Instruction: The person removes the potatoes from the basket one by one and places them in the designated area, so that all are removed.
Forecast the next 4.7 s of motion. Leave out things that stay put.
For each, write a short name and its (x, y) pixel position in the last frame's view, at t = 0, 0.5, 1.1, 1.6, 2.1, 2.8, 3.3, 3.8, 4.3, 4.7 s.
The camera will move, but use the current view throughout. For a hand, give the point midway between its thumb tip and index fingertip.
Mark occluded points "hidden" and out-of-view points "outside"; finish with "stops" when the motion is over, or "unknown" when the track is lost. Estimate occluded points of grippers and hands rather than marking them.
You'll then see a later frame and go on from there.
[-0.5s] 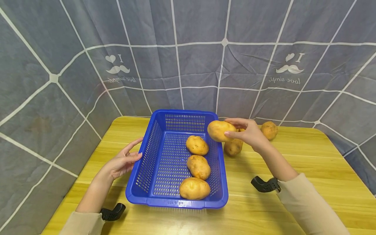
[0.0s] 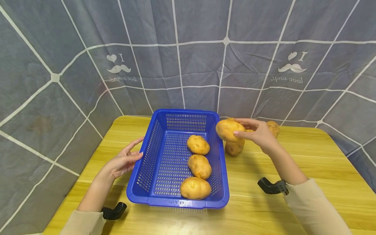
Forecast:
oval pale yellow potato: (230, 131) (237, 133) (246, 137) (251, 140) (257, 143) (261, 147) (259, 147) (257, 147) stops
right hand: (233, 127) (240, 129) (248, 133) (254, 135) (258, 138) (263, 142) (262, 143) (260, 143) stops

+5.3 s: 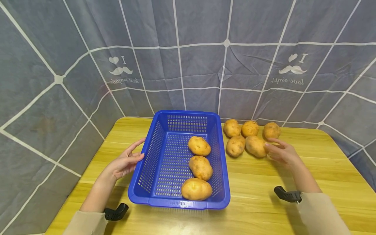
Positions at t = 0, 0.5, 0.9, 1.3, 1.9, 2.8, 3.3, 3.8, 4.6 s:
right hand: (266, 142) (267, 137) (264, 134) (258, 132) (242, 127) (217, 121) (207, 121) (196, 127) (191, 139)

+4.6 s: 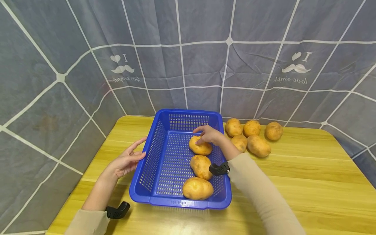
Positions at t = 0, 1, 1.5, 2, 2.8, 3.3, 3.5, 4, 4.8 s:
rounded golden potato: (201, 146) (197, 144) (195, 142) (191, 141) (194, 139) (197, 139) (198, 139) (202, 140) (212, 140)
right hand: (193, 138) (189, 138) (187, 135) (185, 133) (188, 131) (192, 131) (194, 131) (198, 131) (208, 132)

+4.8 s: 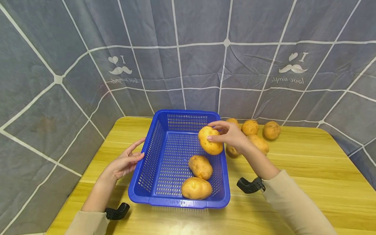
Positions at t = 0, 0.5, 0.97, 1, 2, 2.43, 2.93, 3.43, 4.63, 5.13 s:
rounded golden potato: (210, 140) (215, 138) (224, 138) (225, 138) (247, 143) (258, 146) (268, 149) (275, 150) (282, 150) (280, 149)
right hand: (207, 132) (213, 130) (221, 129) (222, 129) (246, 133) (256, 135) (266, 139) (274, 140) (281, 141) unknown

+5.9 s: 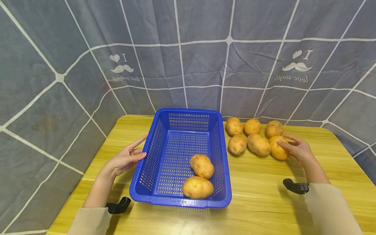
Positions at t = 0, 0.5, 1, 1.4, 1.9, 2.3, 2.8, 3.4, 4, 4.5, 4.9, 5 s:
right hand: (278, 138) (285, 135) (277, 128) (262, 128) (242, 130) (228, 131) (211, 132) (193, 137) (189, 155) (191, 166) (188, 164) (188, 163)

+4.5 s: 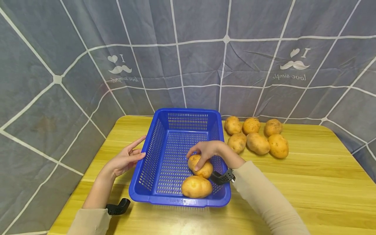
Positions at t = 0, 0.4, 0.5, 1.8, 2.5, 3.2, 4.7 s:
oblong brownish potato: (200, 166) (198, 166) (197, 165) (189, 157) (190, 153) (194, 152) (211, 151)
right hand: (190, 165) (187, 163) (187, 163) (180, 151) (183, 146) (188, 144) (206, 142)

